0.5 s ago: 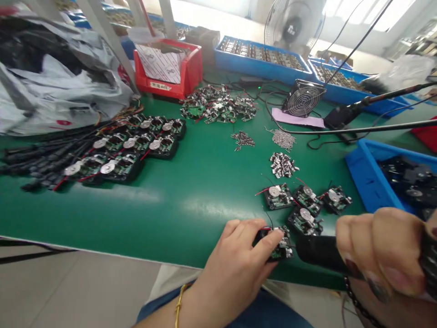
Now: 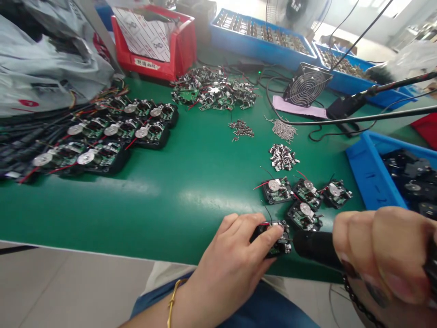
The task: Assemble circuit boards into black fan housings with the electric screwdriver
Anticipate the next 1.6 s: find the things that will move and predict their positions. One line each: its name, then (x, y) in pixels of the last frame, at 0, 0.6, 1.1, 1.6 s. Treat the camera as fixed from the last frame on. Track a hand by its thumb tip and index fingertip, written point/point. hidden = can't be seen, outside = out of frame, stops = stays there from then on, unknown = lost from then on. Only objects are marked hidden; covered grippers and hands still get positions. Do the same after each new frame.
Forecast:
black electric screwdriver: (320, 248) (324, 249) (309, 249) (319, 250)

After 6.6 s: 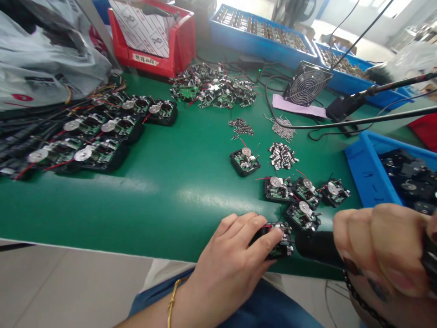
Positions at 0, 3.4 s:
black housing with circuit board: (274, 241) (267, 233)
left hand: (275, 257)/(282, 235) (271, 245)/(274, 225)

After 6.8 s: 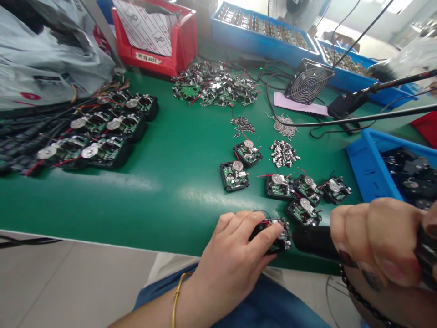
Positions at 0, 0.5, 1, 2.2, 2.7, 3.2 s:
left hand: (274, 252)/(281, 230) (276, 252)/(280, 231) (276, 253)/(280, 232) (271, 244)/(275, 225) stops

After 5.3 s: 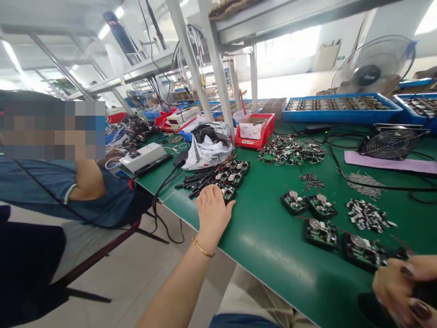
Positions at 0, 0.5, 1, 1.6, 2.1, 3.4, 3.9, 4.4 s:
black electric screwdriver: hidden (411, 299) (401, 290) (389, 281) (417, 304) hidden (379, 273) (407, 300)
black housing with circuit board: (225, 194) (335, 287) (360, 298) (360, 298) (358, 297) (347, 282) (349, 285) (350, 287)
left hand: (231, 201)/(221, 192) (330, 310)/(336, 282) (362, 325)/(373, 299) outside/(374, 299) (364, 327)/(372, 299) (356, 306)/(359, 281) (359, 310)/(358, 280) (360, 312)/(359, 282)

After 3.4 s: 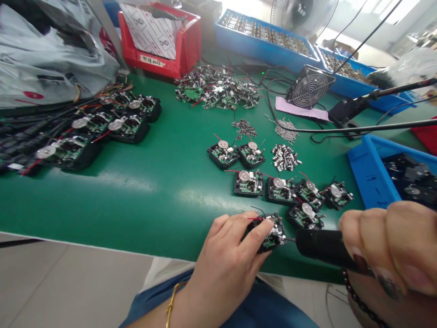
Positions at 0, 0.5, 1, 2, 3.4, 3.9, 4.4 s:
black electric screwdriver: hidden (315, 247) (324, 252) (316, 251) (324, 265) (322, 263) (321, 266)
black housing with circuit board: (266, 232) (267, 234) (268, 234) (258, 207) (256, 199) stops
black housing with circuit board: (128, 128) (128, 128) (128, 128) (128, 128) (254, 245) (268, 248) (269, 246)
left hand: (270, 246)/(274, 224) (272, 247)/(274, 223) (272, 248)/(274, 225) (247, 221)/(260, 200) (255, 263)/(259, 242) (272, 265)/(275, 242) (272, 265)/(275, 244)

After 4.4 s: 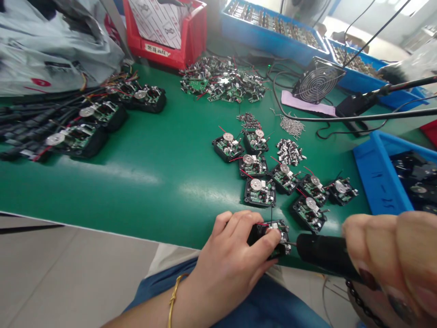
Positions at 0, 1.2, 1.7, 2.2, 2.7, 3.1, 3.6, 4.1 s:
black electric screwdriver: (326, 253) (315, 248) (318, 253) (320, 253) (322, 247) (322, 250) (317, 251) (327, 257)
left hand: (274, 255)/(278, 235) (276, 255)/(277, 233) (275, 255)/(278, 232) (275, 251)/(276, 229) stops

